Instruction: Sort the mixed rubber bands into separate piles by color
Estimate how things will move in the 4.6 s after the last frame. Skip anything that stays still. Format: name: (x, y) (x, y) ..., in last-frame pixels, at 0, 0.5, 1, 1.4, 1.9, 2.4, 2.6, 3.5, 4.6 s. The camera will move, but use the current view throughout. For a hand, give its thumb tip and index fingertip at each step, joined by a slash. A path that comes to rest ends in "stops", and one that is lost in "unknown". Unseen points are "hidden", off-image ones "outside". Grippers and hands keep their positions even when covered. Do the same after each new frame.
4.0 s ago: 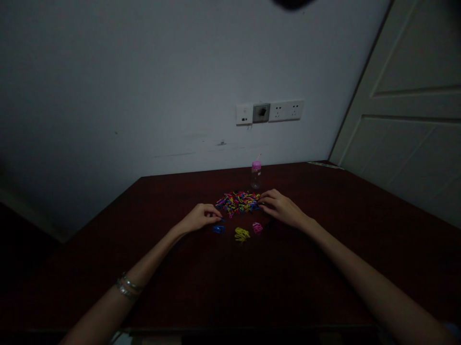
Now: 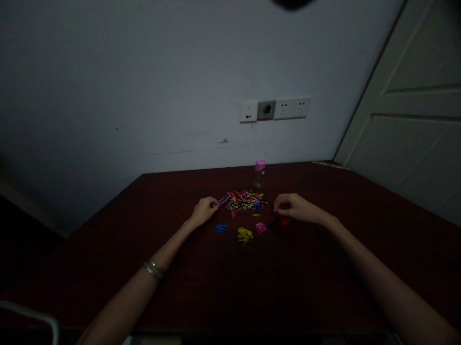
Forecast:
blue rubber band: hidden (218, 203) (215, 205) (215, 205) (225, 202) (229, 206) (229, 206) (226, 207) (218, 226)
left hand: (217, 206)/(220, 207) (214, 202)/(216, 203) (211, 206)/(210, 208) (211, 206)/(213, 208) (221, 204)/(223, 206) (225, 206)/(227, 208) (225, 206)/(227, 208) (222, 210)/(225, 212) (214, 226)/(217, 228)
right hand: (277, 211)/(276, 213) (278, 211)/(276, 212) (278, 212)/(276, 213) (273, 208)/(272, 210) (234, 210)/(229, 202) (230, 212)/(228, 207) (230, 212)/(229, 209) (238, 209)/(237, 209) (254, 199)/(252, 199)

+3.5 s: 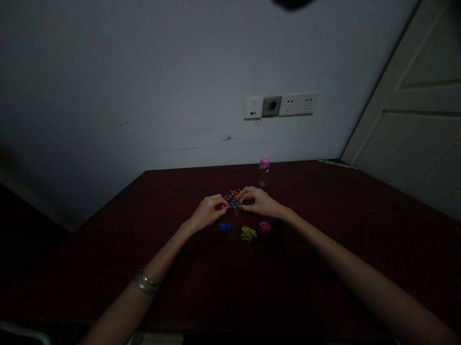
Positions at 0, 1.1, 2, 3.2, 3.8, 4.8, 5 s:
blue rubber band: (230, 205) (221, 224) hidden hidden hidden hidden hidden
blue rubber band: hidden (246, 216) (246, 216) (245, 214) (222, 224) hidden hidden
left hand: (226, 208)/(229, 210) (217, 224)/(220, 226) (223, 213)/(225, 215) (237, 214)/(240, 218) (220, 224)/(222, 225) (218, 206)/(219, 207) (218, 207)/(220, 207)
right hand: (241, 208)/(240, 207) (258, 198)/(256, 198) (281, 199)/(279, 200) (282, 204)/(279, 206) (280, 205)/(277, 207) (252, 212)/(249, 211) (252, 211)/(249, 211)

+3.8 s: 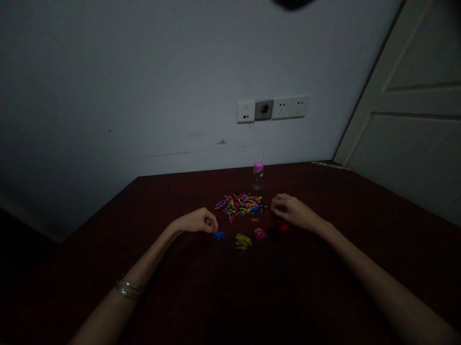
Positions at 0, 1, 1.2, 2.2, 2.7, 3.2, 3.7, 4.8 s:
blue rubber band: hidden hidden hidden (248, 191) (235, 208) (217, 214) (213, 230) hidden
left hand: (214, 233)/(217, 233) (212, 213)/(214, 214) (212, 214)/(214, 214) (228, 211)/(229, 211) (236, 214)/(236, 215) (218, 217)/(218, 218) (209, 231)/(212, 231) (213, 211)/(217, 211)
right hand: (275, 210)/(272, 212) (247, 218)/(244, 217) (247, 217)/(244, 217) (248, 195)/(246, 192) (237, 210)/(236, 211) (251, 194)/(249, 194) (261, 199)/(260, 199) (262, 219)/(262, 222)

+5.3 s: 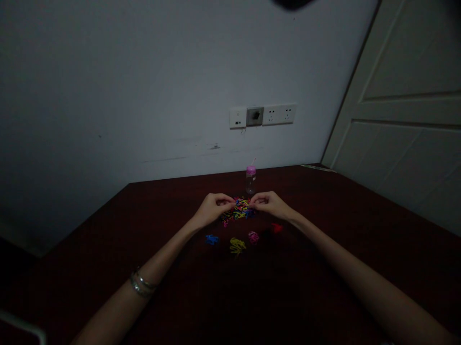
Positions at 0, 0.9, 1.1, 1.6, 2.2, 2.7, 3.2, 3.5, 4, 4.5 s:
yellow rubber band: (249, 203) (239, 214) (238, 223) (237, 241) hidden hidden hidden hidden hidden hidden
left hand: (235, 205)/(235, 205) (238, 212)/(238, 213) (237, 223)/(238, 224) (236, 241)/(240, 240) (228, 227)/(232, 227) (221, 206)/(222, 208) (222, 205)/(223, 206) (234, 211)/(234, 210) (241, 217)/(241, 217) (240, 214)/(240, 215)
right hand: (251, 207)/(251, 208) (246, 217)/(244, 217) (249, 210)/(247, 208) (255, 211)/(252, 210) (258, 216)/(256, 216) (256, 212)/(255, 214) (254, 208)/(253, 209) (249, 210)/(247, 211) stops

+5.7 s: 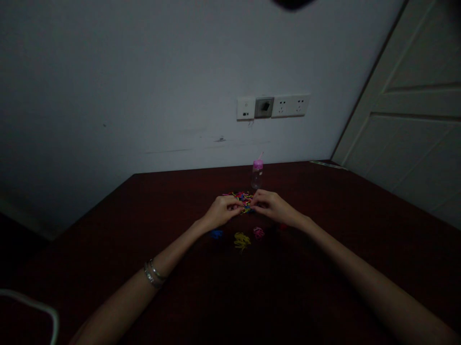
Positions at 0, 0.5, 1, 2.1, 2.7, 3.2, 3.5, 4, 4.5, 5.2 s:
blue rubber band: (246, 206) (226, 217) (215, 233) hidden hidden hidden hidden hidden hidden hidden
blue rubber band: hidden hidden hidden hidden hidden (247, 209) (244, 212) (239, 213) (218, 234) hidden
left hand: (242, 209)/(245, 209) (223, 218)/(225, 219) (213, 234)/(217, 232) (224, 199)/(225, 201) (225, 200)/(226, 201) (236, 207)/(236, 204) (241, 212)/(242, 212) (236, 213)/(237, 215) (216, 236)/(219, 236) (230, 223)/(226, 221)

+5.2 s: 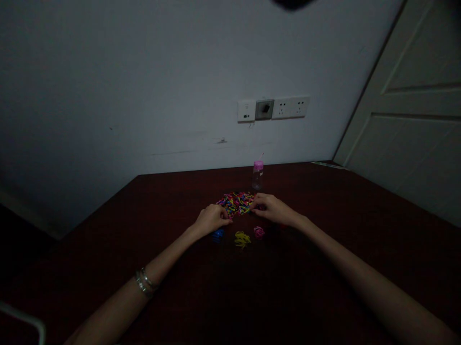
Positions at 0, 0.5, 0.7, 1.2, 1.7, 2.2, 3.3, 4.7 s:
pink rubber band: (232, 219) (229, 217) (230, 218) (227, 217) (237, 216) (241, 215) (254, 223) hidden
left hand: (231, 222)/(227, 221) (227, 219)/(227, 221) (230, 219)/(225, 220) (221, 219)/(224, 220) (232, 217)/(233, 219) (236, 216)/(237, 217) (231, 217)/(233, 217) (239, 207)/(239, 210)
right hand: (255, 210)/(251, 211) (256, 210)/(252, 211) (255, 210)/(253, 211) (256, 210)/(253, 212) (249, 214)/(244, 210) (247, 215)/(246, 216) (260, 214)/(257, 217) (242, 215)/(239, 209)

